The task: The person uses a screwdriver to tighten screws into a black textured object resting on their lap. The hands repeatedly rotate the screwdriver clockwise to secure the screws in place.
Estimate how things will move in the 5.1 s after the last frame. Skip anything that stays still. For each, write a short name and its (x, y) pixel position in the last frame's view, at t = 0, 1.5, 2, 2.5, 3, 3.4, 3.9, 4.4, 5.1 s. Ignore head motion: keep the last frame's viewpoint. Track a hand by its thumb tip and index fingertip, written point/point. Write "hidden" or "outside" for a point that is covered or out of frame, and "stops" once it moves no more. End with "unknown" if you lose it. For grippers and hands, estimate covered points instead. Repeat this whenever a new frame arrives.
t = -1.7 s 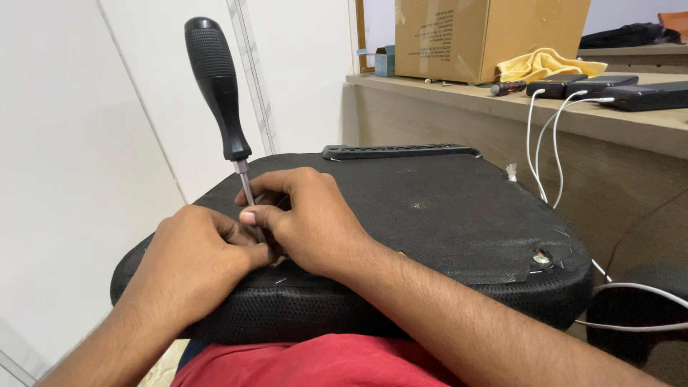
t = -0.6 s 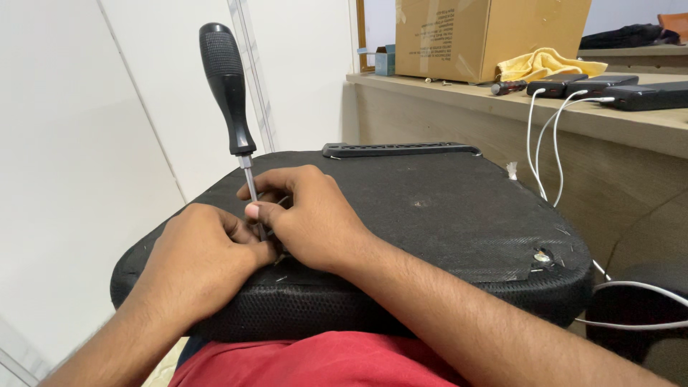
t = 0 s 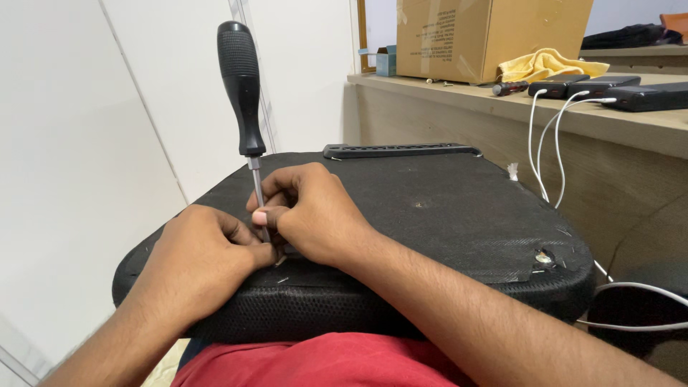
black-handled screwdriver: (251, 135) (260, 136) (273, 134) (272, 136) (287, 139) (286, 140) (285, 137) (285, 139) (278, 139)
left hand: (277, 253)/(247, 276) (262, 254)/(257, 261) (274, 255)/(259, 263) (278, 258)/(259, 270) (271, 256)/(268, 255) (275, 257)/(263, 257) stops
right hand: (258, 212)/(256, 210) (258, 207)/(265, 203) (272, 194)/(258, 186) (257, 202)/(267, 197) (272, 190)/(271, 181) (276, 190)/(268, 181) (274, 193)/(267, 187) (276, 193)/(268, 191) (262, 196)/(265, 196)

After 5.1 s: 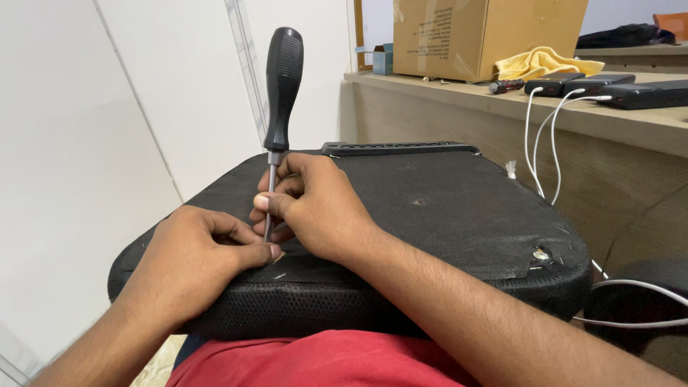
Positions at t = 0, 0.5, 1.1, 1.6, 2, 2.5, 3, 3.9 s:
black-handled screwdriver: (276, 137) (279, 136) (295, 141) (302, 121) (282, 133) (264, 134) (297, 128) (330, 204)
left hand: (273, 256)/(259, 259) (273, 255)/(260, 261) (269, 260)/(265, 257) (264, 261)/(257, 259) (265, 260)/(260, 258) (265, 258)/(262, 260) (207, 236)/(226, 199) (168, 171)/(220, 191)
right hand: (260, 194)/(263, 194) (261, 192)/(267, 190) (275, 183)/(279, 186) (273, 179)/(275, 178) (268, 187)/(269, 188) (267, 192)/(265, 198) (351, 157)/(345, 171) (385, 195)/(382, 201)

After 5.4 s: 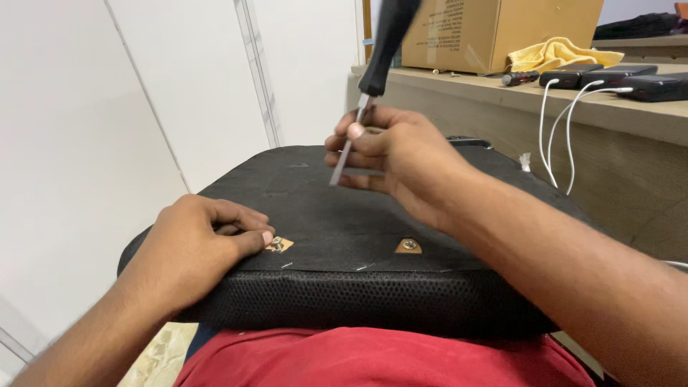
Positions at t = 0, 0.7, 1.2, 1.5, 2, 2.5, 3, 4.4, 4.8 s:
black-handled screwdriver: (374, 77) (284, 139) (293, 129) (290, 127) (281, 120) (274, 124) (303, 127) (318, 131) (317, 131)
black chair seat cushion: (372, 228) (376, 228) (376, 228) (376, 227) (383, 226) (387, 225) (384, 225) stops
small metal screw: (277, 244) hidden hidden hidden hidden hidden hidden (295, 238) (292, 240)
left hand: (263, 240)/(259, 239) (280, 241)/(270, 247) (288, 241)/(268, 252) (289, 244)/(272, 249) (286, 250)/(267, 263) (306, 241)/(280, 254) (300, 243)/(278, 255) (297, 240)/(290, 238) (286, 240)/(286, 236)
right hand: (354, 130)/(338, 135) (278, 173)/(281, 187) (284, 166)/(282, 179) (279, 169)/(277, 181) (275, 176)/(276, 187) (279, 181)/(282, 194) (292, 171)/(294, 184) (301, 171)/(303, 177) (301, 171)/(300, 178)

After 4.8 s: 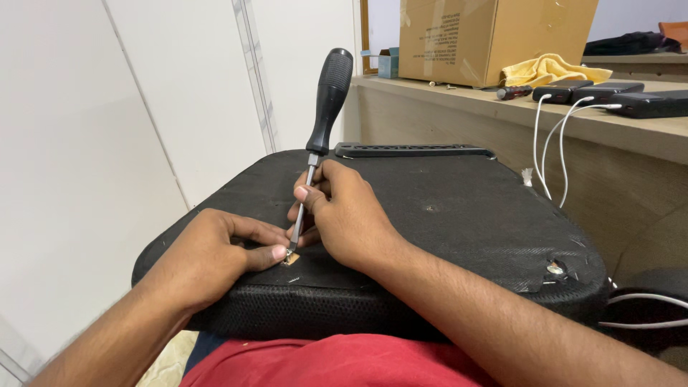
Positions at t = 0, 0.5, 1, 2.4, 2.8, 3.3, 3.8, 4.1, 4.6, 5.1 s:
black-handled screwdriver: (317, 146) (318, 147) (328, 141) (243, 187) (228, 206) (229, 211) (226, 211) (225, 215) (288, 143) (316, 143)
left hand: (285, 253)/(284, 248) (293, 259)/(288, 248) (294, 248)/(285, 256) (293, 253)/(289, 251) (281, 269)/(286, 255) (280, 270)/(280, 255) (277, 267)/(282, 256) (282, 267)/(281, 254) (288, 261)/(281, 258) (286, 259)/(279, 257)
right hand: (301, 185)/(299, 192) (301, 183)/(300, 192) (309, 178)/(307, 186) (291, 208)/(288, 217) (293, 230)/(286, 220) (298, 235)/(286, 228) (303, 233)/(287, 224) (301, 236)/(287, 229) (305, 182)/(295, 193) (295, 187)/(290, 194)

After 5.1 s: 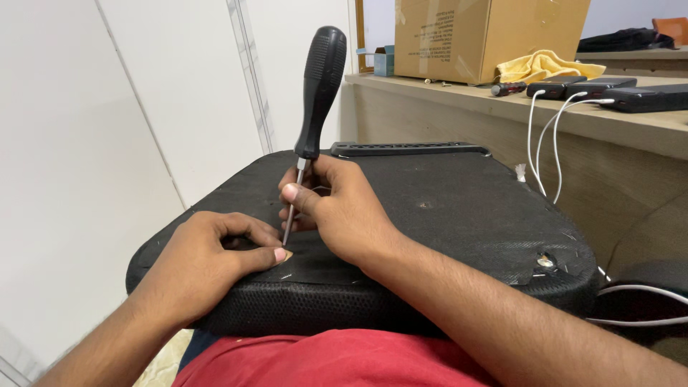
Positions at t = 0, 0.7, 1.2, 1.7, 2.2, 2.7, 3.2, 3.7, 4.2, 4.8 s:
black-handled screwdriver: (308, 140) (273, 137) (271, 136) (272, 135) (273, 137) (266, 139) (273, 139) (249, 140) (266, 136) (273, 139)
right hand: (288, 185)/(282, 192) (271, 191)/(269, 199) (266, 196)/(270, 204) (278, 204)/(265, 198) (270, 208)/(273, 209) (276, 204)/(255, 184) (268, 209)/(271, 202) (263, 207)/(258, 191) (274, 203)/(263, 193) (268, 208)/(271, 200)

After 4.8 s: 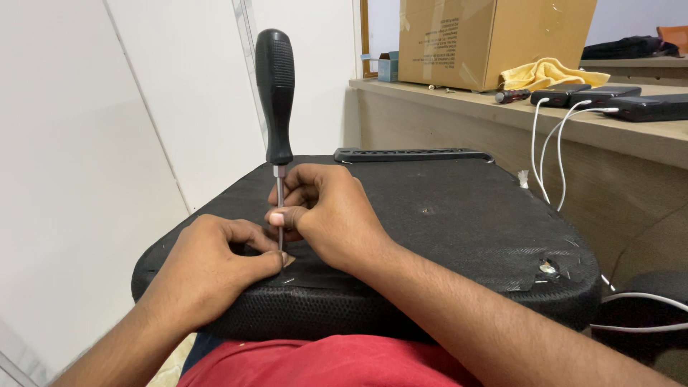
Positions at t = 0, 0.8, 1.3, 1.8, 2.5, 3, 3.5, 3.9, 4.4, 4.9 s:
black-handled screwdriver: (278, 143) (275, 140) (274, 142) (281, 142) (274, 141) (269, 140) (278, 140) (283, 145) (254, 145) (274, 141)
right hand: (273, 212)/(275, 203) (275, 206)/(269, 200) (269, 211)/(280, 203) (284, 201)/(267, 194) (272, 203)/(269, 195) (272, 206)/(275, 198) (283, 199)/(264, 187) (276, 206)/(277, 202) (279, 208)/(263, 187) (287, 208)/(281, 193)

